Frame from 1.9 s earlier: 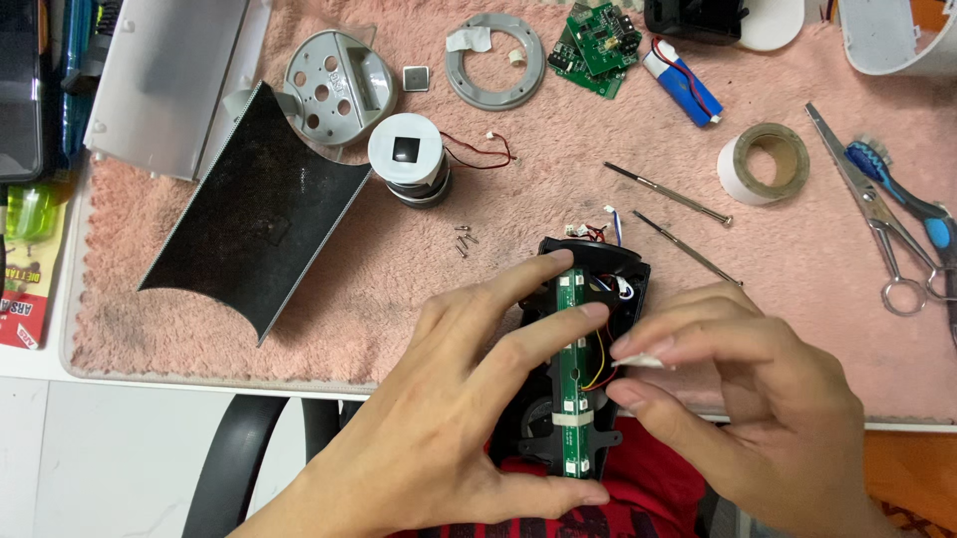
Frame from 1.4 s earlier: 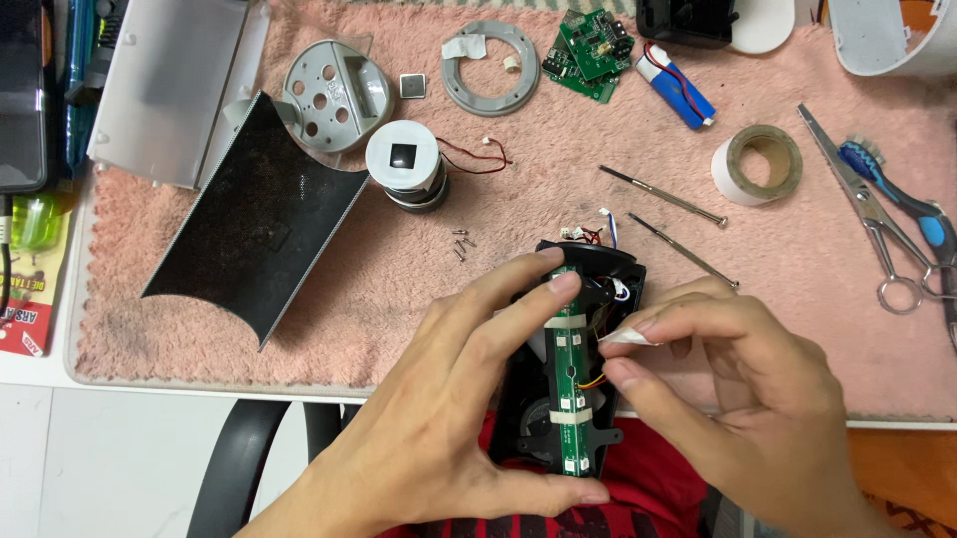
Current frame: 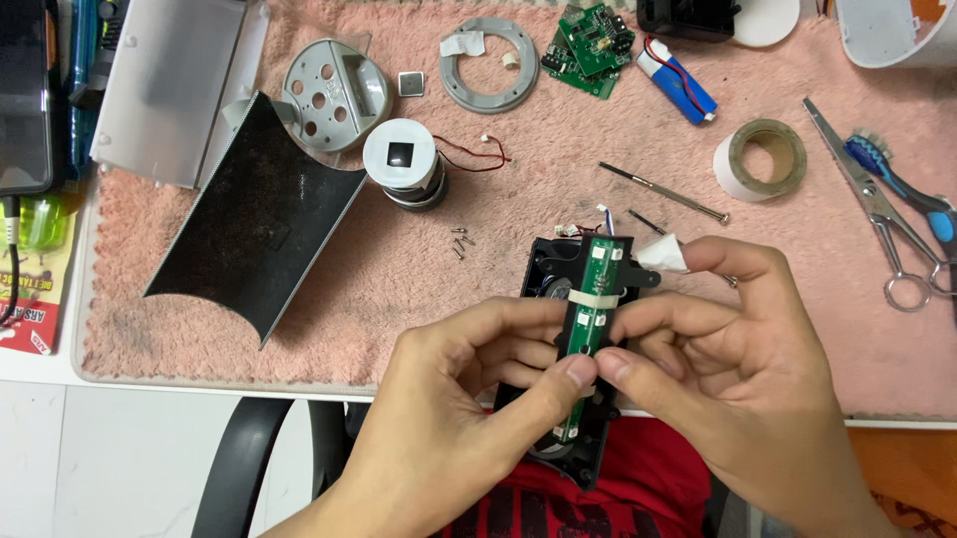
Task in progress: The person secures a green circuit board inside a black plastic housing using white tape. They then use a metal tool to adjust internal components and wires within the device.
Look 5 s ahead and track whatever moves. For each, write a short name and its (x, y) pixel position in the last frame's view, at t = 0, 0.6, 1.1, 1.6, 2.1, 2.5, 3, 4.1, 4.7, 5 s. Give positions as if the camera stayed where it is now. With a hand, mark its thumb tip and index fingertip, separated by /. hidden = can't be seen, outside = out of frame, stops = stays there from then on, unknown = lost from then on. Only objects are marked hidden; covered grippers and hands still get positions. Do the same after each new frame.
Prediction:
small piece of white tape: (661, 254) (655, 343) (636, 411) (617, 370) (600, 367) stops
left hand: (590, 374)/(586, 322) (583, 363)/(573, 307) (581, 371)/(585, 298) (553, 353)/(547, 293) (557, 359)/(589, 317) (567, 366)/(602, 318) (573, 372)/(608, 323) (576, 371)/(607, 324) (570, 369)/(603, 323) (567, 369)/(600, 323)
right hand: (612, 366)/(676, 271) (667, 351)/(675, 352) (653, 438)/(661, 425) (640, 391)/(607, 357) (618, 391)/(636, 359) (609, 385)/(639, 349) (612, 382)/(641, 350) (612, 383)/(638, 348) (616, 379)/(648, 353) (619, 378)/(647, 353)

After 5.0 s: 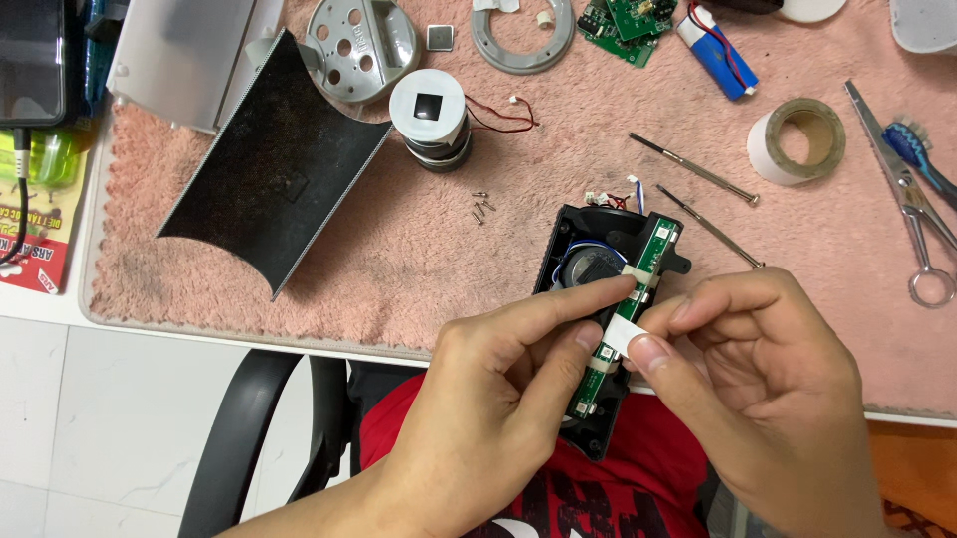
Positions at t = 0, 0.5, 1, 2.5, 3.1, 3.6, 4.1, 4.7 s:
long green LED circuit board on black bracket: (621, 318) (617, 318) (620, 319) (619, 321) (620, 324) (615, 323) (609, 312) (605, 303)
small piece of white tape: (622, 335) (620, 336) (621, 336) (620, 341) (622, 340) (618, 339) (611, 323) (609, 318)
left hand: (598, 335)/(635, 292) (593, 333)/(632, 289) (599, 334)/(634, 290) (595, 336)/(634, 295) (599, 339)/(637, 295) (604, 341)/(625, 292) (593, 333)/(609, 280) (588, 325)/(602, 274)
right hand: (645, 351)/(677, 327) (641, 354)/(673, 330) (641, 353)/(674, 328) (640, 357)/(675, 337) (642, 356)/(674, 336) (638, 355)/(667, 335) (629, 340)/(664, 324) (623, 334)/(665, 324)

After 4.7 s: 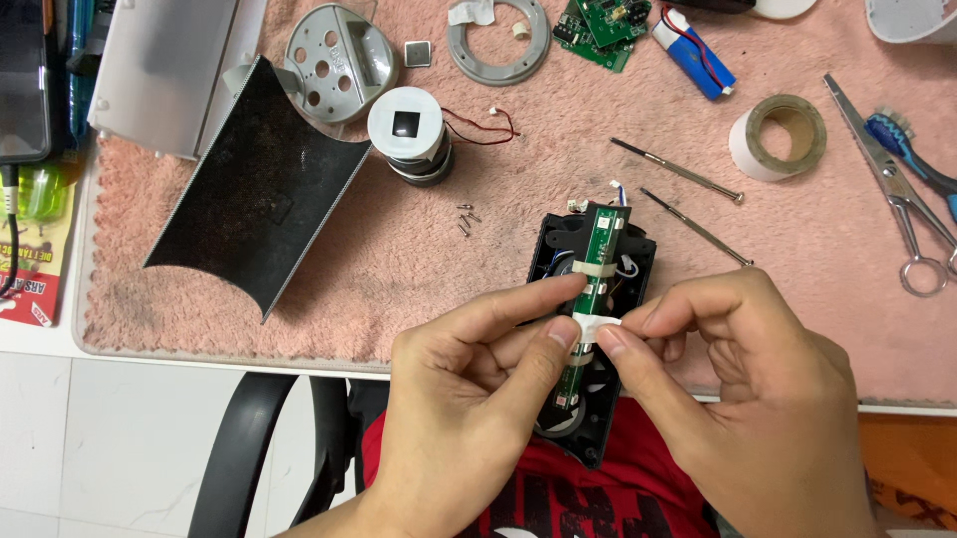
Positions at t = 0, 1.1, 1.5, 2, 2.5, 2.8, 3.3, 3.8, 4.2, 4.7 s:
long green LED circuit board on black bracket: (588, 311) (579, 307) (571, 306) (576, 311) (573, 314) (572, 311) (565, 311) stops
small piece of white tape: (594, 326) (585, 322) (579, 322) (585, 327) (584, 328) (583, 325) (563, 332) (570, 336) (563, 343) (561, 334)
left hand: (572, 334)/(584, 282) (573, 336)/(574, 268) (563, 333)/(564, 271) (572, 351)/(557, 296) (577, 348)/(563, 311) (566, 339)/(563, 304) (557, 339)/(559, 301) (558, 339)/(585, 300) (552, 339)/(560, 332) (548, 340)/(531, 286)
right hand: (609, 340)/(649, 329) (596, 368)/(611, 326) (598, 348)/(607, 334) (608, 369)/(596, 323) (614, 346)/(608, 345) (600, 342)/(600, 323) (560, 341)/(572, 330) (597, 361)/(609, 323) (595, 345)/(594, 341) (589, 333)/(608, 340)

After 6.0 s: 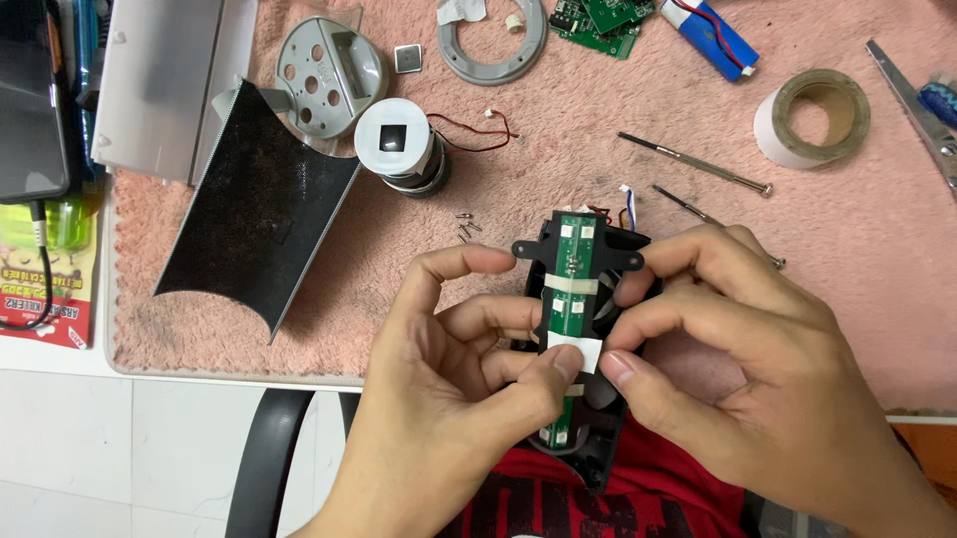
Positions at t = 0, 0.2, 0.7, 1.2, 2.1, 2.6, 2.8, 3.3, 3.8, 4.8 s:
long green LED circuit board on black bracket: (565, 332) (568, 336) (569, 345) (566, 346) (606, 342) (594, 349) (588, 362) (560, 363) (571, 360) (584, 360)
small piece of white tape: (576, 351) (576, 355) (575, 360) (574, 359) (608, 360) (606, 357) (596, 369) (567, 372) (577, 368) (588, 372)
left hand: (569, 368)/(511, 267) (574, 376)/(504, 242) (595, 377)/(515, 222) (596, 369)/(522, 216) (630, 381)/(577, 223) (618, 380)/(582, 247) (613, 401)/(598, 291) (567, 331)/(565, 267) (574, 383)/(575, 286) (574, 483)/(618, 314)
right hand: (612, 362)/(613, 352) (610, 365)/(614, 351) (612, 363)/(614, 358) (620, 364)/(606, 328) (635, 363)/(627, 363) (662, 343)/(622, 389) (659, 347)/(603, 322) (664, 296)/(663, 278) (644, 280)/(667, 278) (637, 285)/(670, 252)

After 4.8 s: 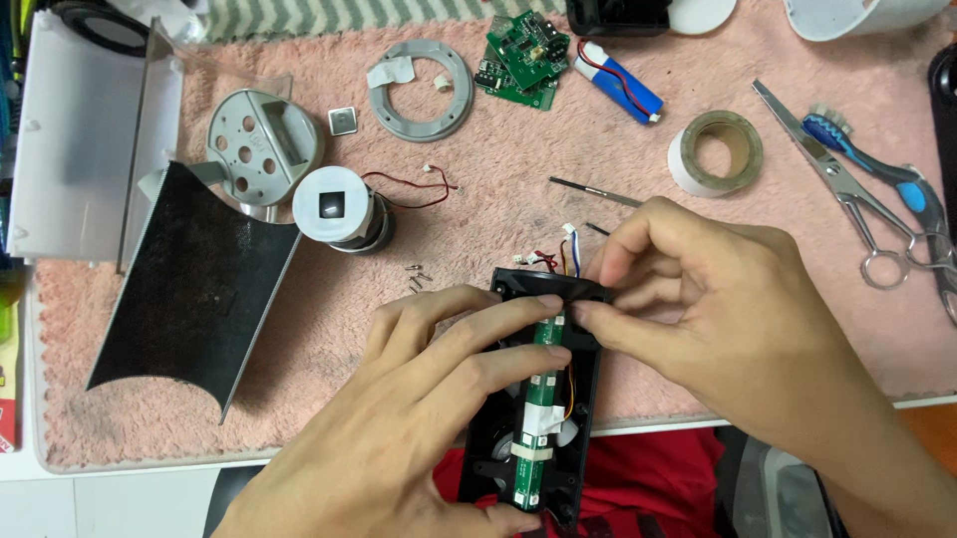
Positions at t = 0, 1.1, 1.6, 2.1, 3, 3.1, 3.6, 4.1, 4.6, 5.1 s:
long green LED circuit board on black bracket: (538, 407) (535, 396) (525, 384) (514, 362) (493, 385) (485, 390) (483, 411) (488, 396) (495, 384) (506, 376)
black plastic speaker housing: (535, 396) (535, 389) (517, 376) (514, 359) (505, 366) (501, 367) (492, 385) (497, 373) (506, 357) (510, 356)
small piece of white tape: (543, 418) (543, 405) (535, 394) (524, 371) (498, 391) (491, 395) (486, 414) (494, 404) (500, 390) (513, 382)
left hand: (543, 530)/(564, 359) (548, 506)/(560, 364) (540, 500)/(547, 355) (536, 472)/(541, 335) (504, 506)/(500, 317) (503, 511)/(494, 322) (513, 524)/(481, 328) (526, 510)/(477, 321) (528, 500)/(490, 313) (534, 492)/(519, 344)
right hand: (582, 321)/(607, 289) (585, 297)/(606, 278) (565, 281)/(587, 260) (564, 260)/(554, 229) (565, 453)/(557, 438) (561, 449)/(556, 432) (567, 445)/(554, 417) (571, 440)/(558, 417) (593, 435)/(578, 404) (597, 423)/(597, 360)

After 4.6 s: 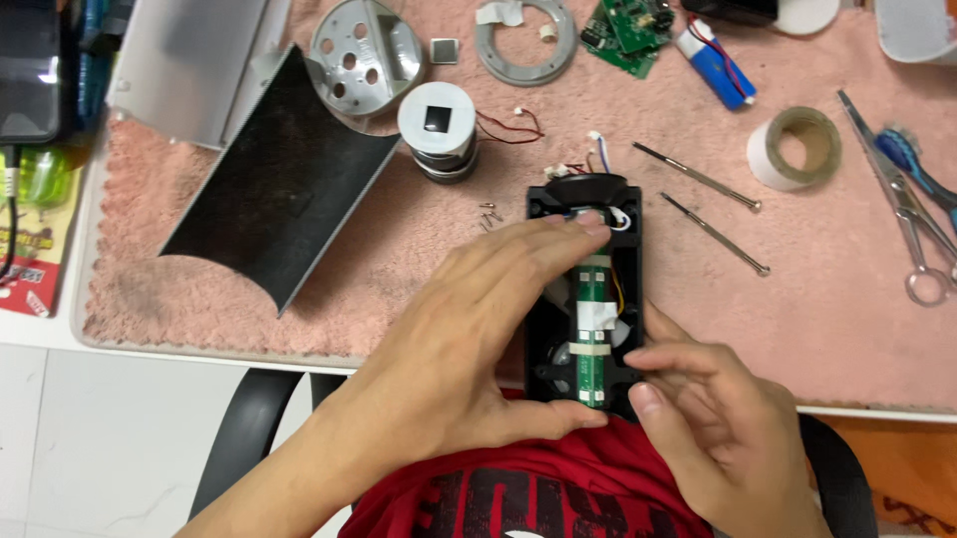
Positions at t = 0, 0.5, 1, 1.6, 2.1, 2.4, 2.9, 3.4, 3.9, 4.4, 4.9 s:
long green LED circuit board on black bracket: (592, 309) (596, 308) (592, 305) (596, 308) (605, 306) (595, 293) (594, 292) (595, 304) (652, 285) (687, 293) (663, 308)
black plastic speaker housing: (583, 300) (587, 298) (588, 297) (589, 299) (592, 303) (588, 299) (588, 296) (590, 310) (637, 288) (679, 285) (662, 299)
small piece of white tape: (597, 315) (602, 315) (596, 312) (601, 314) (611, 312) (606, 300) (599, 298) (604, 311) (624, 313) (646, 315) (669, 318)
left hand: (604, 425)/(602, 240) (604, 422)/(617, 278) (596, 414)/(609, 271) (611, 412)/(612, 281) (608, 399)/(627, 265) (578, 324)/(611, 270) (551, 324)/(598, 274) (589, 288)/(549, 201) (687, 271)/(641, 142) (724, 282)/(684, 159) (656, 219)/(660, 177)
right hand: (641, 396)/(629, 366) (652, 382)/(660, 323) (645, 387)/(656, 331) (642, 389)/(635, 331) (644, 282)/(641, 216) (638, 279)/(627, 217) (626, 251)/(600, 203) (643, 269)/(633, 214) (692, 256)/(766, 173) (739, 236)/(733, 218) (723, 244)/(719, 217)

